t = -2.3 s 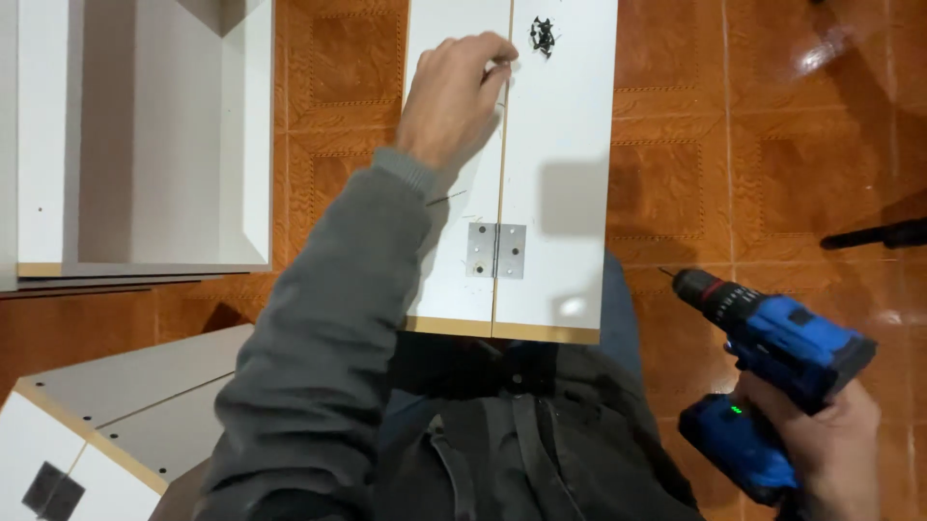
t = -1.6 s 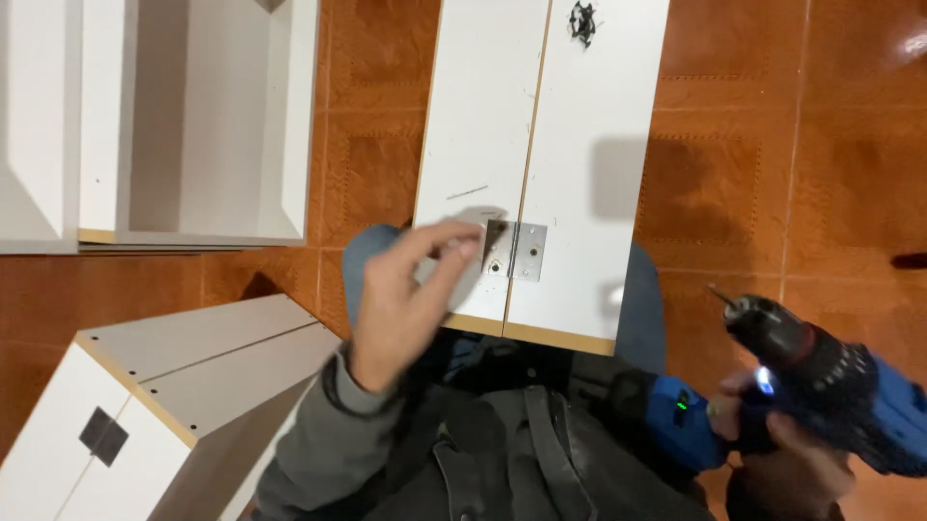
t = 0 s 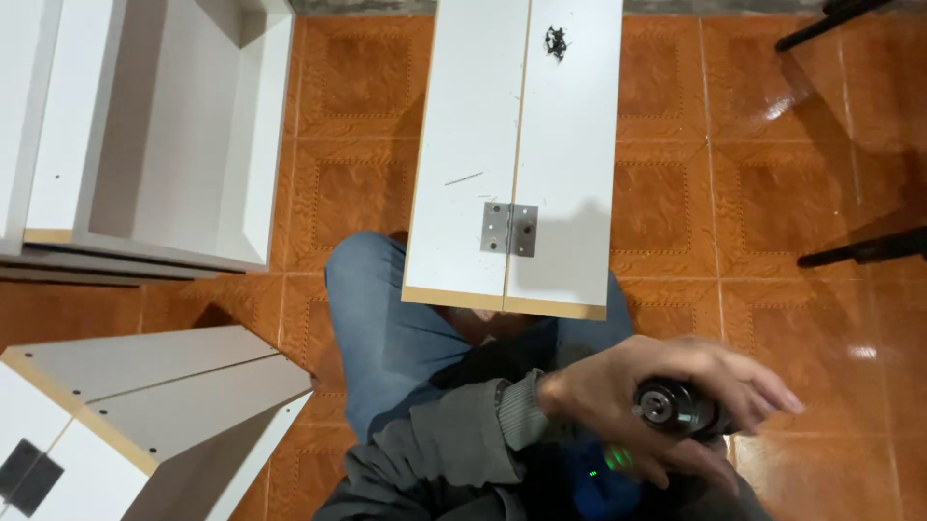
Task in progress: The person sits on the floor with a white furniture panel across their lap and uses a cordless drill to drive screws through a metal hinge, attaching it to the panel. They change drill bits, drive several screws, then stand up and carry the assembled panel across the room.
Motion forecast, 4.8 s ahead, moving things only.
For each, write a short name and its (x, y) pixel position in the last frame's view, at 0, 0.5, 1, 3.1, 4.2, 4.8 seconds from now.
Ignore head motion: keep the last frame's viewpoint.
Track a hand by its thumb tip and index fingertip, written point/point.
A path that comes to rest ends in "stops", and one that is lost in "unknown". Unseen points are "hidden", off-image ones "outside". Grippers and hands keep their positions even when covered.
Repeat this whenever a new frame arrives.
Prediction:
blue cordless drill: (681, 420) (675, 381) (690, 365) (723, 387) (635, 344) (625, 340)
thin drill bit: (463, 179) (463, 179) (463, 179) hidden (538, 329) (554, 317)
left hand: (681, 484)/(725, 419) (704, 422)/(698, 376) (583, 314)/(601, 281) (457, 176)/(458, 174) (522, 307)/(544, 315) (535, 310)/(548, 302)

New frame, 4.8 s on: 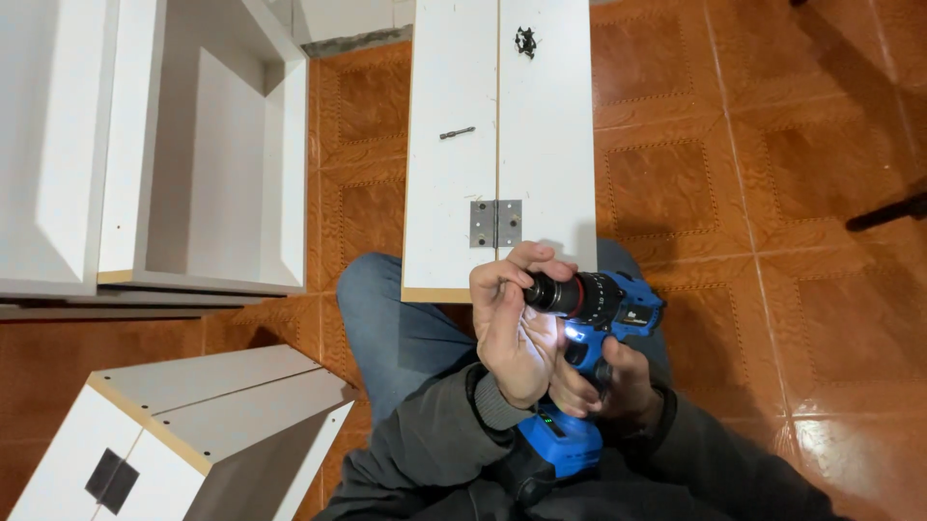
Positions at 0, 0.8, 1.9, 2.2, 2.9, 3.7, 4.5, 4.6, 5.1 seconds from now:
blue cordless drill: (608, 307) (599, 302) (615, 314) (669, 290) (649, 232) (631, 226) (629, 225) (625, 224) (615, 214)
thin drill bit: (520, 287) (521, 286) (590, 296) (572, 267) (544, 242) (536, 242) stops
left hand: (510, 285)/(520, 275) (513, 283)/(521, 277) (630, 323)/(607, 304) (594, 325)/(576, 250) (544, 258)/(570, 252) (532, 254)/(561, 262) (526, 253)/(567, 249) stops
right hand: (618, 339)/(567, 366) (596, 350)/(570, 354) (626, 366)/(602, 366) (639, 350)/(628, 317) (642, 287)/(643, 273) (654, 286)/(660, 283) (646, 288)/(661, 282) (645, 285)/(654, 278) (641, 278)/(648, 271)

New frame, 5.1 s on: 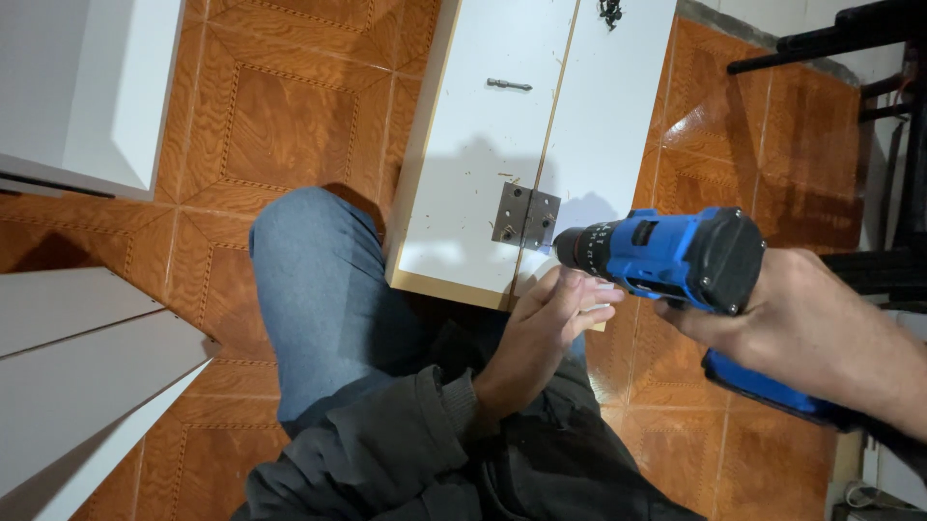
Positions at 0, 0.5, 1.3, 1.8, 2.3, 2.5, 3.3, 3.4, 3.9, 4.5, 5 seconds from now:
blue cordless drill: (669, 256) (653, 237) (643, 233) (713, 214) (681, 206) (678, 203) (680, 192) (676, 191) (675, 186) (673, 184) (667, 185)
thin drill bit: (546, 245) (546, 240) (540, 242) (565, 229) (561, 214) (560, 211) (558, 206) stops
left hand: (572, 270)/(605, 276) (603, 299)/(617, 290) (603, 303)/(617, 292) (612, 301)/(622, 277) (636, 286)/(660, 245) (635, 279)/(662, 246) (635, 275)/(662, 237) (637, 281)/(660, 226) (635, 292)/(659, 216) (626, 288)/(656, 214) (623, 280)/(655, 217)
right hand: (683, 331)/(687, 324) (682, 310)/(697, 309) (670, 307)/(694, 308) (720, 303)/(725, 288) (692, 281)/(698, 283) (682, 276)/(686, 271) (677, 266)/(682, 255) (681, 269)/(691, 261) (683, 270)/(696, 263) (678, 265)/(688, 252) (679, 261)/(692, 258)

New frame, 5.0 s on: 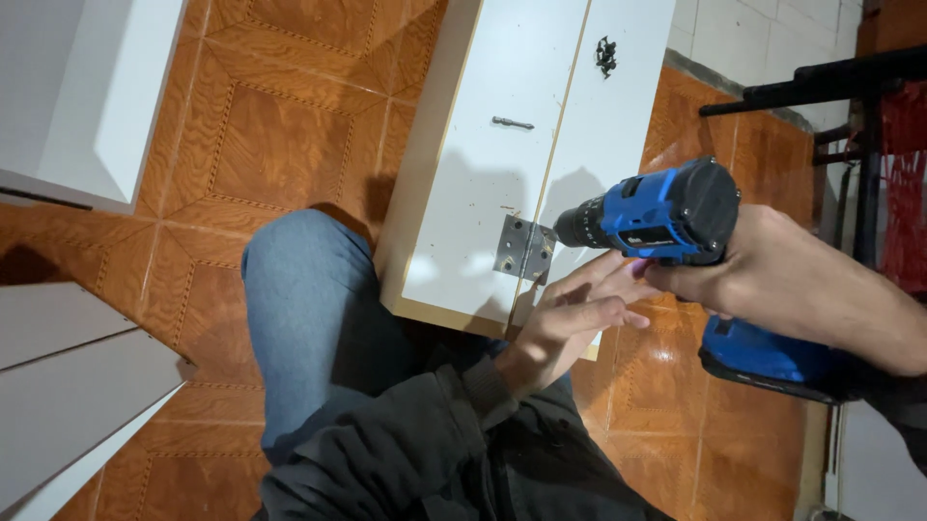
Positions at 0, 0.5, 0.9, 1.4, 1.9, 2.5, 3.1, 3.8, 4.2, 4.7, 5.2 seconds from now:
blue cordless drill: (656, 216) (683, 256) (644, 246) (639, 237) (638, 232) (637, 227) (629, 224) (741, 204) (789, 311) (759, 380) (714, 380)
thin drill bit: (549, 232) (558, 253) (519, 247) (510, 246) (509, 245) (509, 245) (505, 245) (558, 218) (626, 243) (675, 284) (669, 278)
left hand: (619, 305)/(646, 245) (625, 347)/(663, 289) (602, 325)/(603, 308) (604, 317)/(619, 302) (607, 317)/(632, 268) (606, 315)/(627, 283) (601, 310)/(623, 280) (631, 376)/(648, 312) (603, 380)/(597, 268) (542, 331)/(475, 236) (605, 387)/(563, 283)
right hand: (667, 288)/(678, 285) (692, 327)/(692, 312) (661, 319)/(665, 309) (648, 313)/(654, 304) (639, 304)/(644, 298) (647, 302)/(647, 295) (631, 296)/(636, 282) (712, 297)/(723, 268) (733, 364)/(747, 343) (707, 412)/(715, 404) (663, 403)/(677, 413)

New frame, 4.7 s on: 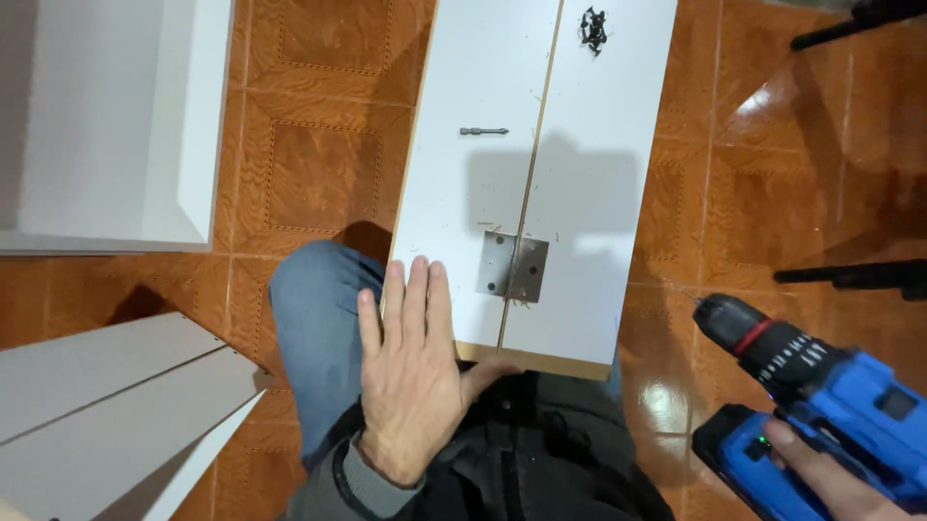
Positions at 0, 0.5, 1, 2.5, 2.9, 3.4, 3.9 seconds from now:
blue cordless drill: (840, 398) (792, 390) (790, 458) (691, 393) (691, 395) (675, 365) (645, 380)
screwdriver bit: (484, 132) (484, 132) (484, 132) (484, 132) (478, 131) (637, 239) (599, 330)
thin drill bit: (684, 294) (699, 280) (721, 429) hidden (486, 202) stops
left hand: (520, 358)/(436, 264) (603, 416)/(551, 300) (723, 469)/(724, 356) (513, 204)/(502, 188) (500, 154)/(492, 131) (661, 272)/(675, 235) (618, 351)/(634, 340)
right hand: (768, 436)/(780, 426) (725, 417)/(742, 430) (735, 423)/(721, 428) (699, 439)/(631, 405) (697, 440)/(629, 413) (705, 404)/(628, 409) (658, 409)/(608, 429)

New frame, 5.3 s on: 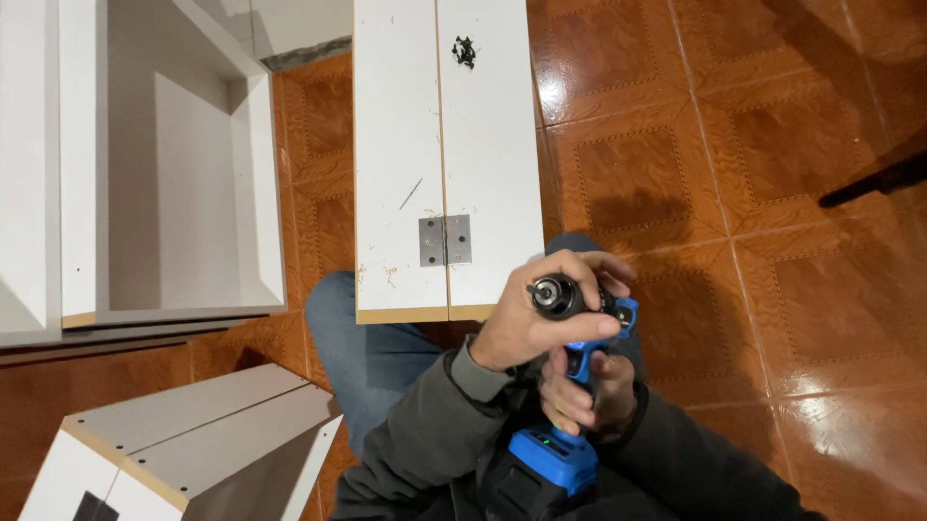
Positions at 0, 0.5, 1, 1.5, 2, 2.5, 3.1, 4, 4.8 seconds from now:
blue cordless drill: (587, 318) (590, 324) (693, 314) (693, 300) (692, 332) (639, 364) (606, 327) (522, 230) (499, 232)
screwdriver bit: (539, 291) (557, 298) (634, 288) (616, 265) (564, 255) (521, 287) (496, 280) (452, 258) (437, 260)
small black screw: hidden hidden hidden hidden hidden (478, 275) (483, 277) (453, 258) hidden
left hand: (610, 330)/(593, 305) (623, 335)/(600, 314) (438, 53)/(446, 33) (451, 40)/(450, 39) (429, 153)/(433, 133) (462, 275)/(479, 271) (472, 282)/(489, 275) (480, 300)/(505, 290) (429, 349)/(449, 343)
right hand: (604, 357)/(573, 378) (607, 361)/(576, 376) (691, 361)/(637, 335) (681, 340)/(632, 318) (636, 363)/(630, 347) (639, 398)/(628, 360) (602, 368)/(593, 323) (574, 271)/(576, 270) (568, 244)/(553, 227)

